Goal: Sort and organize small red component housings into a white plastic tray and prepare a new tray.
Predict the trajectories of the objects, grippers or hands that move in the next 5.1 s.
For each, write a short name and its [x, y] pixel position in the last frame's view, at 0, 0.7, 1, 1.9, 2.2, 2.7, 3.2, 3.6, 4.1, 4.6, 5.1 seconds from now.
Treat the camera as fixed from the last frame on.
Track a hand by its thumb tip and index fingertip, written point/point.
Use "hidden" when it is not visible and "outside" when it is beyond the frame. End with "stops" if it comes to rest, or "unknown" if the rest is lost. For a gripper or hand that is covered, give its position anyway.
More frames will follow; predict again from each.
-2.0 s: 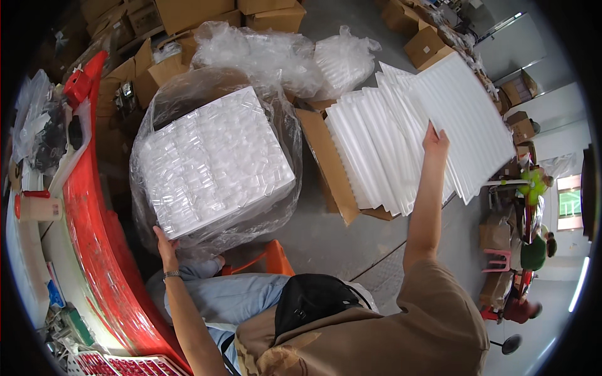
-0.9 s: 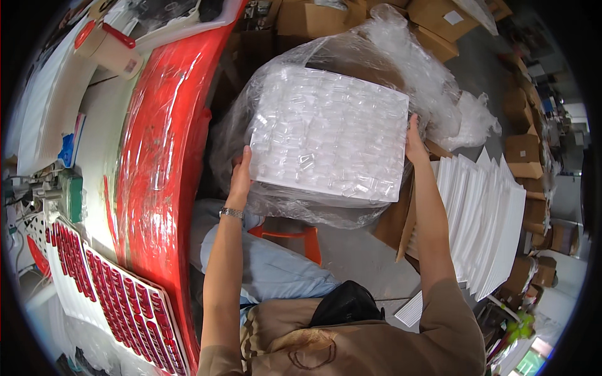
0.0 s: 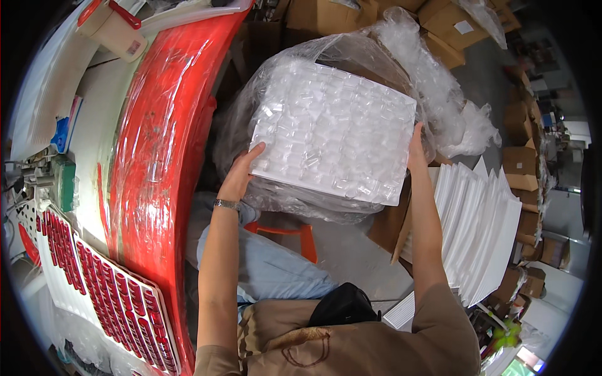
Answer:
stack of trays of clear plastic parts: [334, 132] [319, 131] [323, 133] [259, 148] [140, 150] [127, 141] [118, 149] stops
left hand: [259, 145]/[263, 148] [236, 142]/[245, 144] [239, 146]/[249, 147] [114, 218]/[137, 199] [64, 208]/[75, 197] [64, 184]/[80, 176] [47, 243]/[56, 228] [95, 330]/[94, 317] [110, 345]/[107, 335] [135, 368]/[131, 360] [142, 312]/[129, 310]
right hand: [420, 120]/[396, 121] [402, 106]/[384, 109] [408, 111]/[396, 109] [473, 82]/[438, 68] [240, 22]/[224, 32] [196, 31]/[191, 43] [58, 69]/[89, 43] unknown

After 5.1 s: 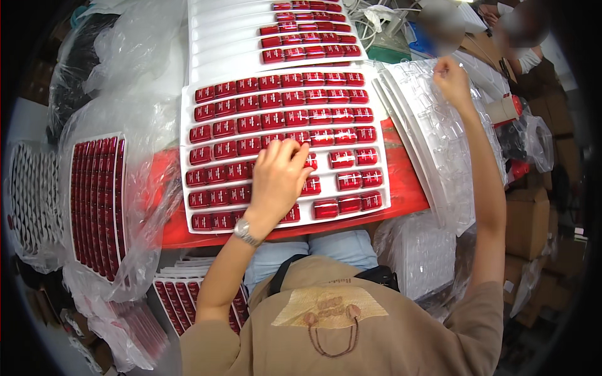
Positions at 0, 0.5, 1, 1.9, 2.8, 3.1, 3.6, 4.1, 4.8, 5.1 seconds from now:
small red housing: [309, 161] [324, 167] [315, 160] stops
small red housing: [310, 186] [310, 186] [310, 186] [322, 182] stops
small red housing: [289, 213] hidden hidden hidden [311, 208] [297, 214] [306, 209] stops
small red housing: hidden hidden hidden hidden [284, 189] [284, 189] [286, 188] [312, 213] [290, 183] [293, 185]
left hand: [307, 169]/[306, 152] [324, 177]/[318, 160] [303, 199]/[301, 175] [319, 195]/[317, 174] [318, 218]/[306, 198] [298, 223]/[294, 204] [286, 197]/[282, 176] [317, 224]/[310, 203] [288, 194]/[282, 177] [291, 197]/[286, 179]
right hand: [431, 75]/[434, 70] [321, 144]/[321, 136] [353, 170]/[355, 155] [418, 112]/[428, 105] [358, 166]/[354, 160] [380, 144]/[389, 134] [381, 105]/[381, 107] [330, 209]/[328, 196] [401, 280]/[380, 283] [388, 282]/[389, 265]

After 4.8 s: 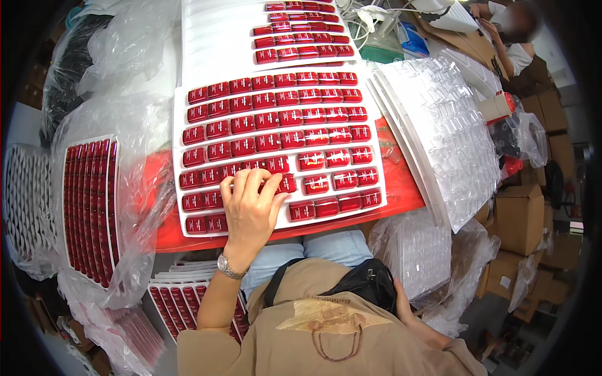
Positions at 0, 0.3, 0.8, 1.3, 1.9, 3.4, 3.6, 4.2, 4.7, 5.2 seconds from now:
left hand: [284, 195]/[278, 178] [287, 198]/[282, 180] [283, 198]/[278, 180] [283, 200]/[278, 182] [281, 175]/[279, 158] [283, 172]/[278, 148] [355, 264]/[370, 243] [371, 319]/[389, 314] [380, 318]/[393, 309] [276, 177]/[277, 159]
right hand: [398, 280]/[377, 283] [386, 281]/[386, 265] [385, 283]/[386, 265] [385, 283]/[386, 265] [393, 160]/[391, 149] [394, 295]/[381, 273] [410, 276]/[399, 270] [394, 273]/[374, 273] [451, 171]/[451, 162] [410, 92]/[410, 81]

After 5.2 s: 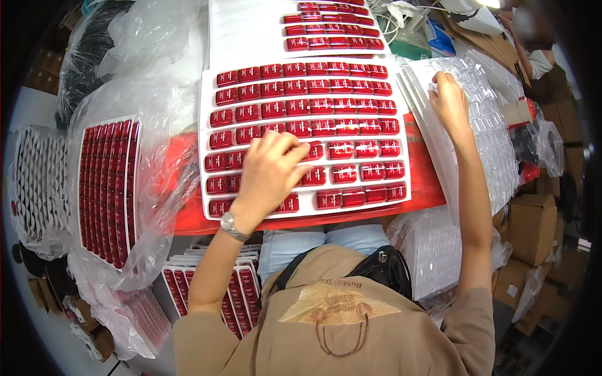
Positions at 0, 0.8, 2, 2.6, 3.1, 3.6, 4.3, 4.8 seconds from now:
small red housing: [314, 176] [314, 176] [314, 176] [314, 176] [314, 176] [314, 176] [291, 178] [294, 178]
small red housing: [312, 150] hidden [299, 154] stops
small red housing: hidden hidden hidden [279, 182] [251, 157] stops
left hand: [303, 165]/[305, 148] [281, 175]/[275, 155] [270, 164]/[273, 149] [286, 192]/[277, 167] [268, 188]/[264, 168] [266, 194]/[257, 176] [289, 188]/[285, 172] [291, 190]/[278, 171]
right hand: [436, 90]/[437, 80] [301, 163]/[296, 164] [430, 71]/[432, 60] [278, 175]/[292, 159] [424, 77]/[425, 66] [327, 178]/[319, 158] [470, 111]/[474, 102] [333, 201]/[323, 172]

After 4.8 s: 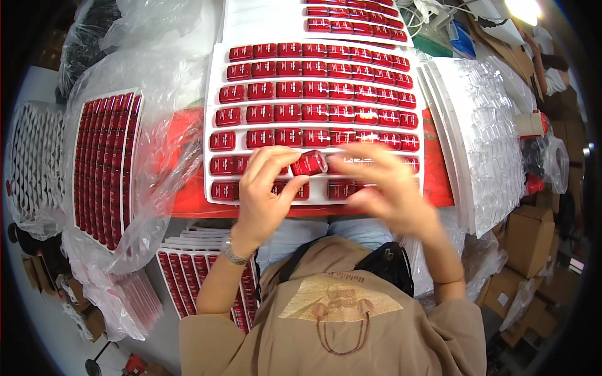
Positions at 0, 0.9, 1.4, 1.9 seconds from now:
small red housing: [309, 164] [329, 165] stops
small red housing: [299, 190] [300, 191] [301, 164] [301, 164]
left hand: [304, 176]/[292, 154] [300, 201]/[299, 180] [302, 201]/[306, 180] [278, 171]/[276, 155]
right hand: [348, 192]/[342, 160] [360, 181]/[361, 167] [442, 114]/[450, 103] [463, 75]/[461, 68]

